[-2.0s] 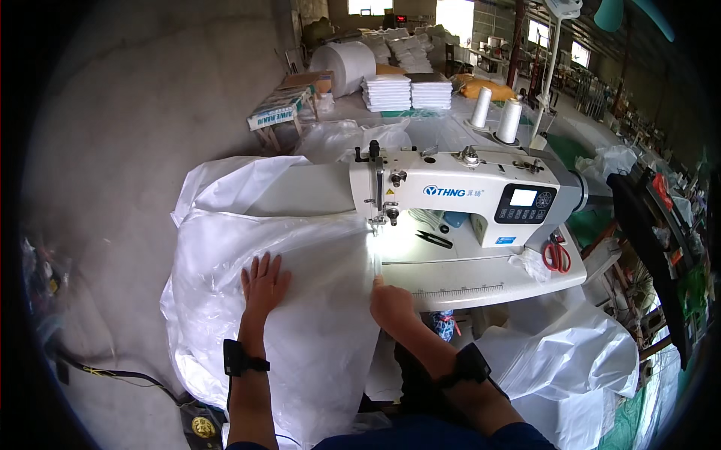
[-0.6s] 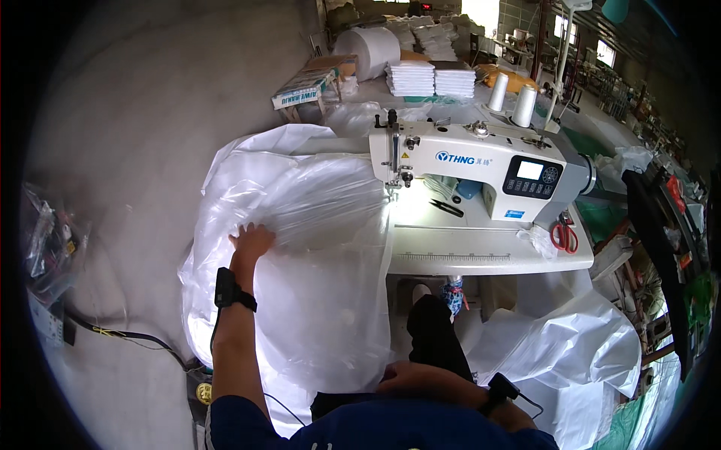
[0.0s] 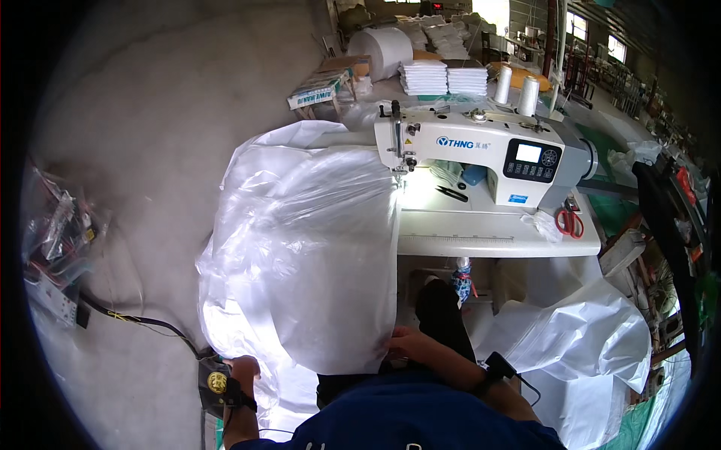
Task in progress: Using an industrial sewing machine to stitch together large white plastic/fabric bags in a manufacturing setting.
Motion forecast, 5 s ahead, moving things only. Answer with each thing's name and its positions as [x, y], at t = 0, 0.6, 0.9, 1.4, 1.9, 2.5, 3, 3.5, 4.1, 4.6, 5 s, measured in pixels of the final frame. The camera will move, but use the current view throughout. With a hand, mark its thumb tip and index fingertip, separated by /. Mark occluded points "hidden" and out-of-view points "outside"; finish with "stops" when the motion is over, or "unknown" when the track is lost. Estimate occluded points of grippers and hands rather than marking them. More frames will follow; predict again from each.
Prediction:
large translucent white plastic bag: [306, 247] [310, 243] [312, 236] [315, 238] [309, 233] [310, 220] [311, 219] [308, 231] [297, 235] [300, 248] [299, 250]
left hand: [262, 371]/[257, 364] [361, 270]/[357, 266] [387, 284]/[383, 283] [389, 332]/[385, 330] [323, 298]/[317, 286] [298, 229]/[289, 217] [300, 205]/[295, 194] [310, 254]/[293, 240] [268, 314]/[269, 321] [268, 266]/[293, 260] [182, 275]/[187, 261]
right hand: [381, 338]/[375, 334] [392, 291]/[384, 291] [394, 288]/[385, 288] [402, 299]/[407, 277] [389, 275]/[392, 254] [399, 225]/[396, 216] [392, 265]/[404, 247] [416, 328]/[416, 317] [354, 282]/[348, 288] [431, 316]/[430, 316] [409, 346]/[410, 342]

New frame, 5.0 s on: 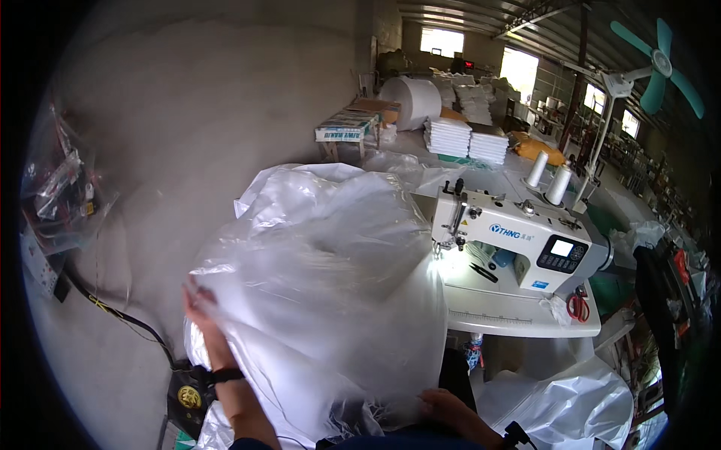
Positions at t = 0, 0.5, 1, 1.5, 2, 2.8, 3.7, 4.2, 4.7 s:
large translucent white plastic bag: [324, 301] [328, 298] [348, 277] [352, 258] [343, 273] [340, 291] [338, 293] [340, 290] [345, 273]
left hand: [185, 291]/[193, 278] [193, 355]/[185, 343] [306, 258]/[295, 246] [328, 217]/[322, 208] [348, 280]/[340, 263] [399, 369]/[393, 364] [399, 372]/[394, 370] [395, 368]/[391, 365] [333, 317]/[331, 306]
right hand: [419, 407]/[420, 404] [435, 373]/[451, 362] [408, 392]/[402, 390] [362, 400]/[357, 394] [360, 433]/[350, 426] [403, 357]/[396, 359] [413, 347]/[409, 348] [416, 332]/[425, 316] [428, 303]/[430, 296]

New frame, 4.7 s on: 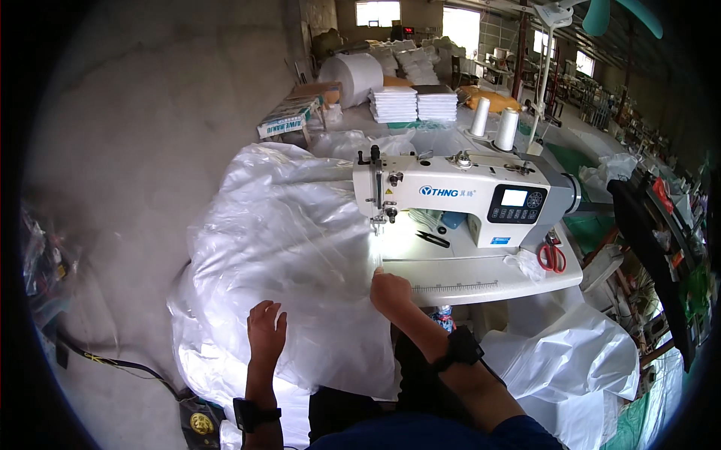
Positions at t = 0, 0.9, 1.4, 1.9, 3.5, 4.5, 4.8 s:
large translucent white plastic bag: [287, 270] [283, 266] [274, 260] [276, 260] [288, 270] [303, 274] [299, 280]
left hand: [284, 317]/[279, 306] [303, 318]/[302, 317] [349, 232]/[340, 217] [350, 225]/[339, 210] [370, 356]/[360, 347] [385, 378]/[382, 371] [336, 359]/[333, 348]
right hand: [379, 283]/[381, 274] [399, 349]/[395, 352] [394, 361]/[390, 364] [394, 368]/[392, 372] [388, 367]/[381, 360] [394, 355]/[388, 350] [405, 352]/[397, 348]

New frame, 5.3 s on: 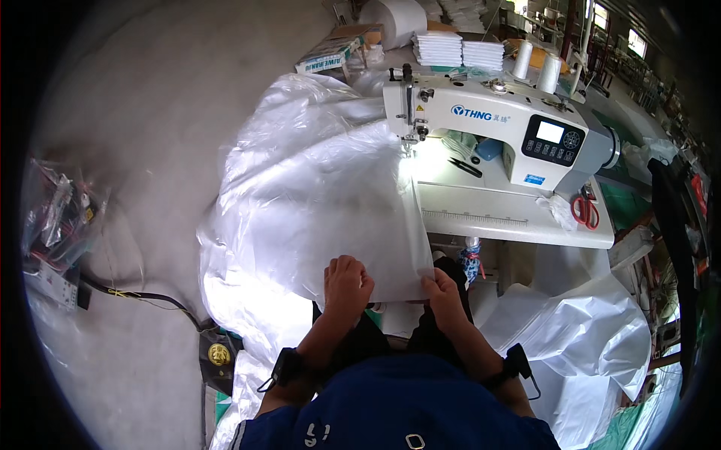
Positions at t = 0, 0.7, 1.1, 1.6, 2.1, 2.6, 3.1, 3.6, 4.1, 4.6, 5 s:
large translucent white plastic bag: [318, 197] [324, 194] [308, 207] [311, 206] [320, 196] [314, 181] [316, 165] [319, 156] [314, 150] [312, 144] [311, 140]
left hand: [365, 279]/[362, 272] [424, 314]/[421, 305] [261, 236]/[257, 242] [237, 273]/[240, 280] [313, 281]/[303, 265] [211, 260]/[223, 249] [247, 211]/[239, 205] [271, 189]/[269, 189] [258, 187]/[253, 188] [325, 205]/[318, 210] [356, 197]/[351, 190]
right hand: [424, 280]/[416, 275] [415, 276]/[406, 273] [430, 276]/[418, 269] [433, 278]/[425, 269] [423, 284]/[426, 263] [392, 279]/[397, 253] [401, 230]/[405, 212] [406, 190]/[410, 182] [406, 182]/[411, 188] [403, 194]/[402, 197] [399, 180]/[398, 185]

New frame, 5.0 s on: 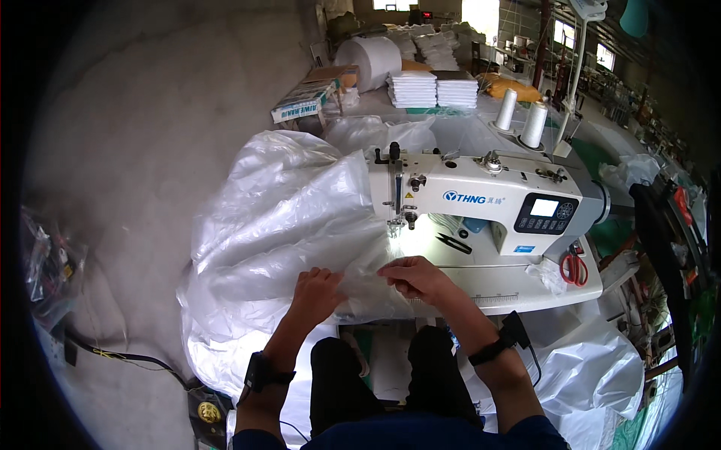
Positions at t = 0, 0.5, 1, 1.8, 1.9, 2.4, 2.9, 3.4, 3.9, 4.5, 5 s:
left hand: [341, 284]/[336, 277] [322, 238]/[324, 235] [353, 269]/[352, 253] [377, 264]/[376, 253] [378, 259]/[376, 250] [390, 265]/[392, 258] [388, 269]/[397, 257] [386, 264]/[391, 254] [373, 282]/[374, 263] [379, 267]/[384, 257] [385, 265]/[387, 253]
right hand: [387, 268]/[385, 271] [380, 256]/[379, 244] [399, 268]/[407, 257] [392, 268]/[388, 276] [391, 269]/[386, 276] [402, 264]/[409, 267] [399, 260]/[405, 258] [400, 263]/[400, 260] [400, 271]/[402, 267] [401, 273]/[395, 264] [397, 264]/[397, 261]

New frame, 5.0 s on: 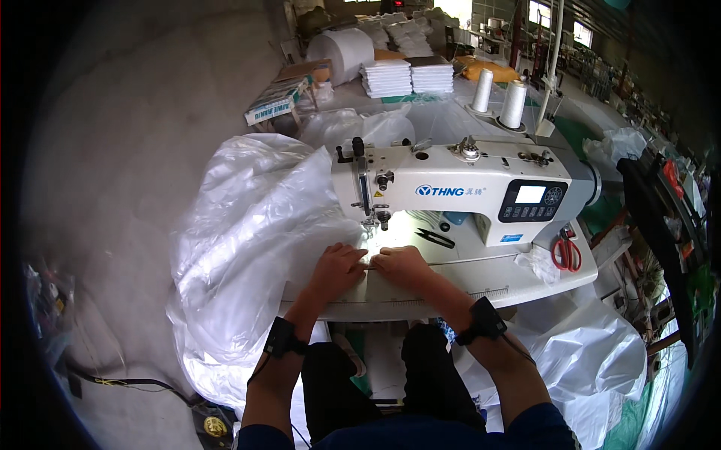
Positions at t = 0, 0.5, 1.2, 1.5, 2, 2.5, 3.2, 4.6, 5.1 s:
large translucent white plastic bag: [259, 233] [259, 231] [254, 229] [255, 232] [256, 231] [256, 234] [256, 233] [282, 290] [259, 302]
left hand: [364, 267]/[365, 255] [365, 252]/[363, 250] [315, 253]/[311, 241] [365, 258]/[360, 252] [357, 247]/[358, 241] [359, 256]/[366, 247] [353, 246]/[363, 237] [231, 347]/[245, 345] [155, 337]/[163, 328]
right hand: [377, 264]/[377, 261] [370, 250]/[372, 257] [372, 246]/[373, 253] [372, 247]/[372, 250] [369, 242]/[375, 249] [388, 256]/[375, 245] [385, 252]/[376, 244] [465, 352]/[452, 332] [387, 401]/[378, 390]

